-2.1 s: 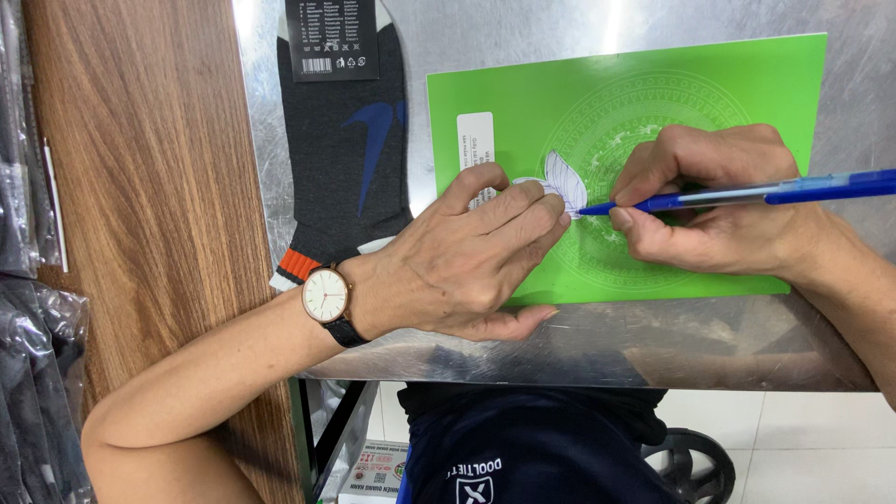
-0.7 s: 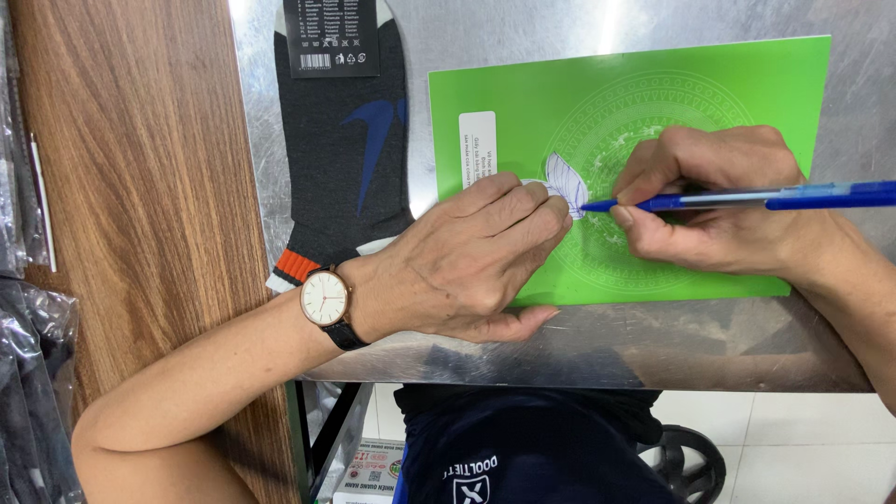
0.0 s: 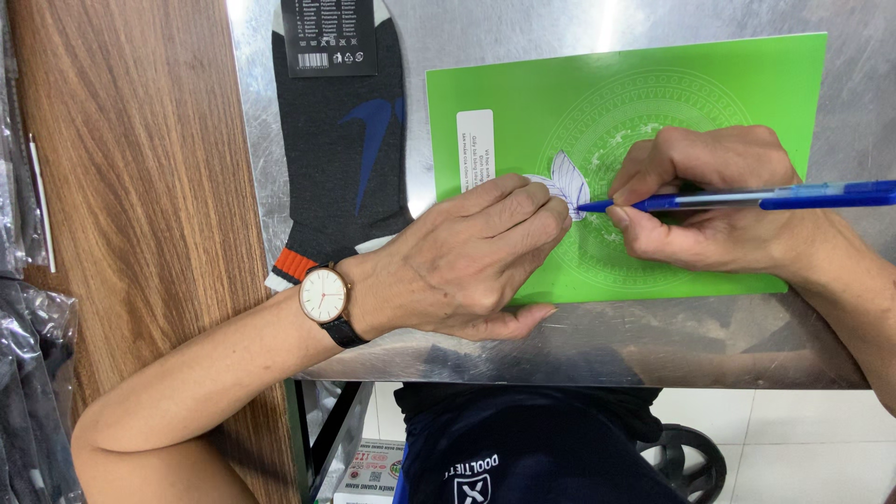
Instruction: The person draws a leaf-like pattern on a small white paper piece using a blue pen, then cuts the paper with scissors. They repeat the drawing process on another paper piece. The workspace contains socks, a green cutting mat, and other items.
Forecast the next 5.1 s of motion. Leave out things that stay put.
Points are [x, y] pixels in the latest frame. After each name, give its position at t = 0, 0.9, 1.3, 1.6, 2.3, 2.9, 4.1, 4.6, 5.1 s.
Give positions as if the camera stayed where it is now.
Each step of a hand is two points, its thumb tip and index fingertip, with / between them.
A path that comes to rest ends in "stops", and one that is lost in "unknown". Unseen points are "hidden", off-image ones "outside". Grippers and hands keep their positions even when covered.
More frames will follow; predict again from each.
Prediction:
blue ballpoint pen: [752, 199] [748, 185] [750, 179] [746, 183] [739, 187] [741, 174] [738, 183] [738, 176] [742, 176]
right hand: [616, 218]/[639, 204] [609, 191]/[635, 175] [609, 186]/[636, 170] [609, 204]/[630, 185] [604, 213]/[628, 197] [607, 181]/[628, 165] [604, 203]/[627, 187] [606, 182]/[630, 168] [605, 180]/[630, 164]

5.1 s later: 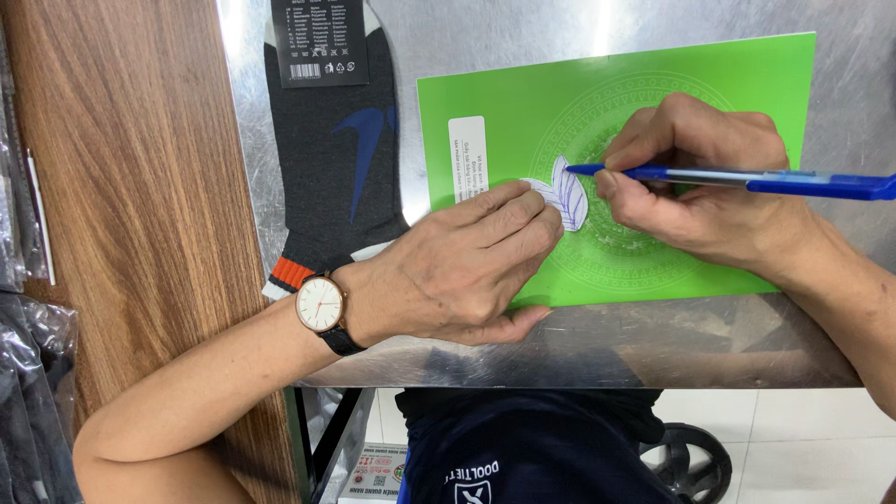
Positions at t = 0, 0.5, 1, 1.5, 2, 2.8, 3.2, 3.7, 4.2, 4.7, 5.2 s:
blue ballpoint pen: [736, 178] [735, 183] [746, 182] [752, 178] [761, 179] [755, 181] [755, 174] [755, 180] [760, 182] [705, 166] [703, 158]
white leaf-shaped paper cutout: [560, 197] [560, 199] [562, 199] [563, 201] [566, 202] [574, 209] stops
right hand: [600, 183]/[625, 167] [602, 203]/[624, 186] [608, 206]/[633, 192] [613, 180]/[642, 169] [616, 189]/[646, 177] [608, 207]/[639, 193] [609, 192]/[640, 180] [612, 194]/[643, 181] [612, 190]/[643, 177] [595, 184]/[613, 169] [601, 179]/[617, 171]

